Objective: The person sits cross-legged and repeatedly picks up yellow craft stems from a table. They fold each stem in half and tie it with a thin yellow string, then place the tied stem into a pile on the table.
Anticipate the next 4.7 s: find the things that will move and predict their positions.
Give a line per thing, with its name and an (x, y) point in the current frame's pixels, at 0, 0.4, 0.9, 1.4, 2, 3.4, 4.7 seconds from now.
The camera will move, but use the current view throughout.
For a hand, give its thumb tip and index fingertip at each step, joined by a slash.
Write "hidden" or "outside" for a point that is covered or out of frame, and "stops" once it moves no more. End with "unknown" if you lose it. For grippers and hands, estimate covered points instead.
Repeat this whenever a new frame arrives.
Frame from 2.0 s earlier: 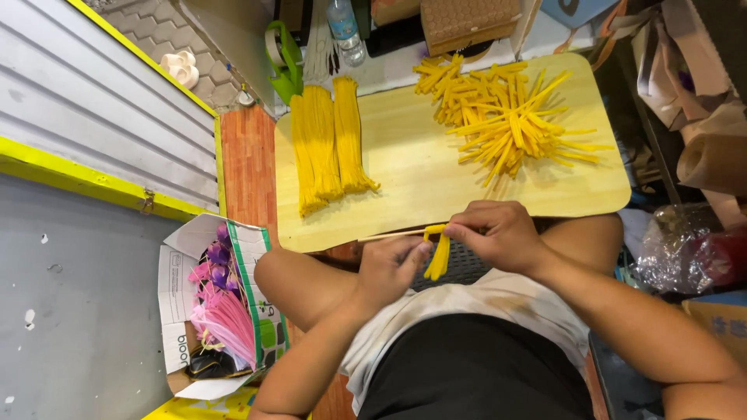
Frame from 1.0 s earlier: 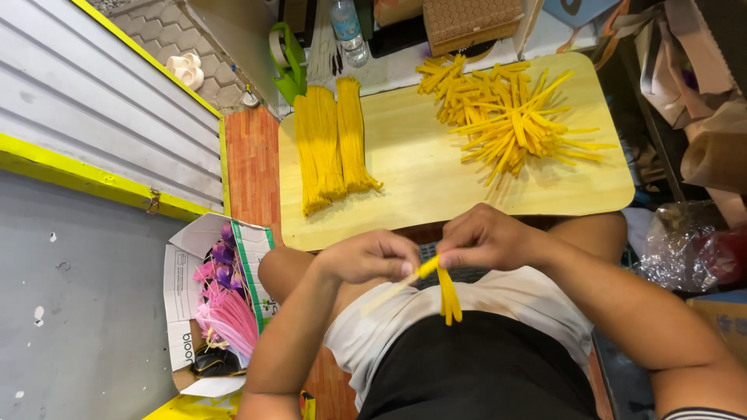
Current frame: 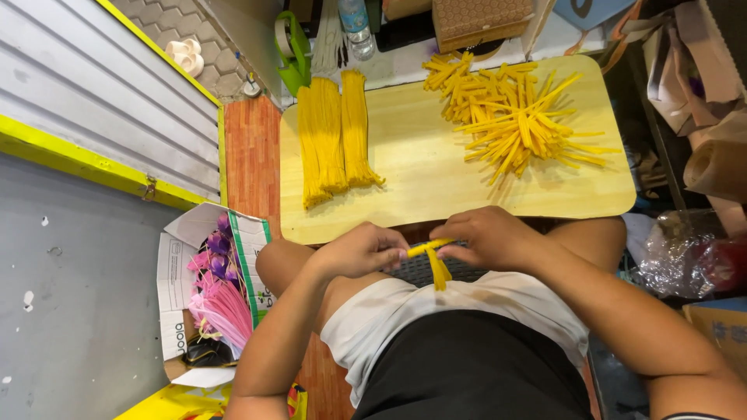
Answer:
thin wooden skewer: (411, 252) (415, 235) (423, 232) (394, 234) (557, 129) (507, 90) (466, 121)
tied yellow pipe cleaner bunch: (433, 255) (430, 244) (436, 243) (426, 261) (439, 127) (412, 125) (412, 125)
tied yellow pipe cleaner bunch: hidden hidden hidden hidden hidden (449, 199) (439, 212)
left hand: (404, 253)/(407, 261) (401, 234)/(405, 237) (419, 232)/(422, 230) (436, 239)/(432, 235) (439, 102)/(428, 91) (453, 177)/(456, 171) (440, 205)/(440, 203)
right hand: (439, 252)/(433, 238) (457, 232)/(463, 232) (449, 234)/(445, 232) (446, 241)/(445, 238) (583, 169)/(578, 174) (494, 155)/(494, 127) (511, 147)/(514, 142)

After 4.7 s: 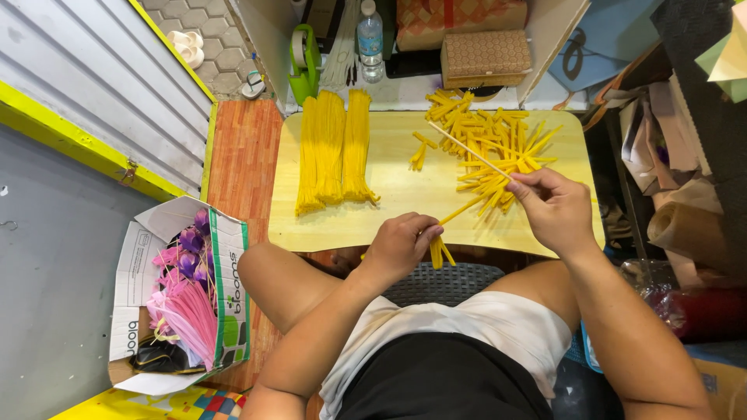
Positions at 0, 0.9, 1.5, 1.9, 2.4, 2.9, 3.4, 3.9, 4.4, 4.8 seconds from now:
thin wooden skewer: (473, 152) (426, 288) (418, 281) (413, 277) (407, 259) (413, 230) (420, 202) (408, 172) (414, 246) (415, 172)
tied yellow pipe cleaner bunch: (437, 233) (413, 222) (435, 234) (420, 224) (420, 222) (419, 216) (416, 202) (428, 194) (438, 228) (441, 192)
left hand: (439, 227)/(439, 225) (407, 223)/(400, 225) (428, 243)/(418, 241) (414, 223)/(405, 226) (412, 217)/(401, 222) (402, 214)/(402, 214) (399, 207)/(397, 211) (421, 199)/(421, 200) (427, 223)/(422, 231) (423, 192)/(426, 191)
right hand: (511, 182)/(514, 177) (465, 265)/(465, 272) (471, 232)/(470, 235) (468, 261)/(456, 255) (471, 243)/(473, 245) (467, 226)/(462, 226) (457, 211)/(460, 216) (451, 203)/(447, 204) (471, 203)/(477, 213) (466, 191)/(468, 194)

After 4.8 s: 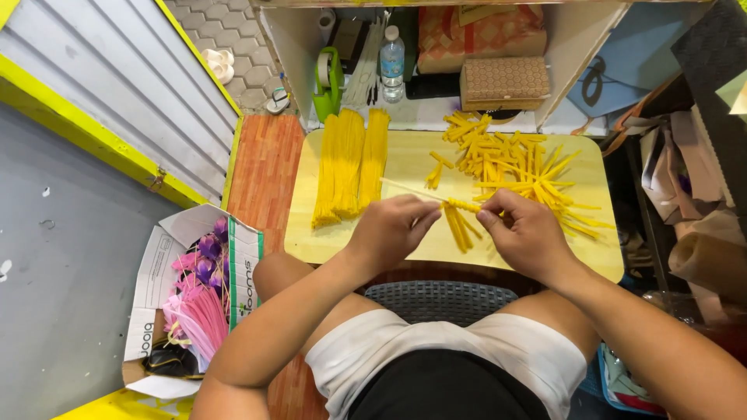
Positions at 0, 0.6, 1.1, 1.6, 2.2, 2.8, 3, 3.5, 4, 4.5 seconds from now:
thin wooden skewer: (430, 196) (449, 219) (444, 231) (436, 218) (427, 250) (418, 281) (428, 246) (419, 288) (426, 277) (412, 225)
tied yellow pipe cleaner bunch: (454, 216) (463, 226) (460, 239) (456, 231) (448, 257) (443, 283) (452, 271) (455, 290) (453, 276) (432, 242)
left hand: (436, 216)/(439, 214) (436, 246)/(437, 247) (438, 249)/(439, 251) (431, 255)/(432, 256) (412, 264)/(413, 263) (411, 281)/(399, 284) (423, 252)/(422, 263) (422, 276)/(420, 288) (422, 287)/(406, 282) (401, 223)/(409, 231)
right hand: (479, 216)/(481, 219) (493, 217)/(496, 223) (490, 226)/(487, 232) (491, 228)/(489, 239) (479, 249)/(477, 259) (465, 272)/(469, 277) (461, 264)/(461, 267) (470, 266)/(470, 275) (473, 259)/(473, 265) (459, 243)/(462, 251)

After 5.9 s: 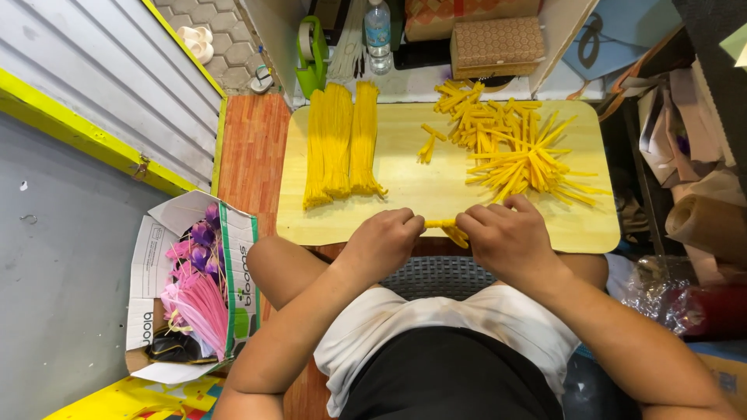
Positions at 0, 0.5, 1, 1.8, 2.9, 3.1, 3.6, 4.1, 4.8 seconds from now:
thin wooden skewer: (427, 223) (454, 236) (502, 189) (560, 130) (514, 146) (509, 148) (503, 150) (485, 187) (461, 236)
tied yellow pipe cleaner bunch: (448, 228) (444, 239) (431, 235) (430, 152) stops
tied yellow pipe cleaner bunch: hidden hidden hidden (547, 155) (451, 237) (451, 240) (452, 242) (440, 229) (452, 235)
left hand: (417, 233)/(413, 231) (436, 240)/(438, 233) (428, 222)/(433, 223) (400, 186)/(398, 178) (448, 230)/(450, 230) (448, 239)/(450, 238) (450, 243)/(452, 240) (416, 242)/(425, 233) (434, 242)/(429, 239)
right hand: (472, 224)/(467, 228) (464, 239)/(462, 234) (539, 235)/(538, 237) (555, 161)/(562, 160) (540, 186)/(520, 175) (536, 191)/(520, 180) (538, 188)/(532, 180) (501, 247)/(492, 252) (493, 241)/(488, 236)

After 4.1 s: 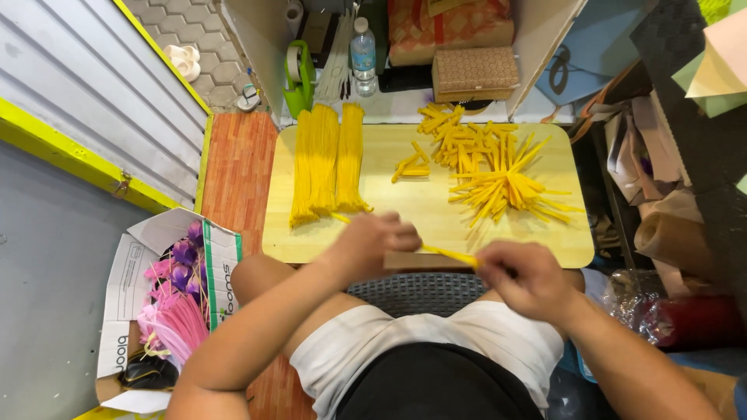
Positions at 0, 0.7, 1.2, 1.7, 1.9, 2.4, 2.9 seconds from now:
thin wooden skewer: (465, 208) (443, 255) (418, 277) (405, 287) (428, 196) (418, 239) (412, 300)
tied yellow pipe cleaner bunch: (423, 249) (434, 254) (434, 239) (438, 257) (443, 218) (450, 238) (431, 289)
left hand: (399, 261)/(408, 253) (417, 261)/(412, 258) (415, 229)/(408, 234) (427, 253)/(414, 253) (421, 234)/(414, 237) (435, 246)/(424, 249) (428, 283)/(415, 281)
right hand: (481, 266)/(473, 271) (473, 259)/(469, 255) (470, 269)/(469, 271) (475, 274)/(473, 277) (473, 218)/(469, 216) (475, 239)/(473, 247) (464, 273)/(457, 283)

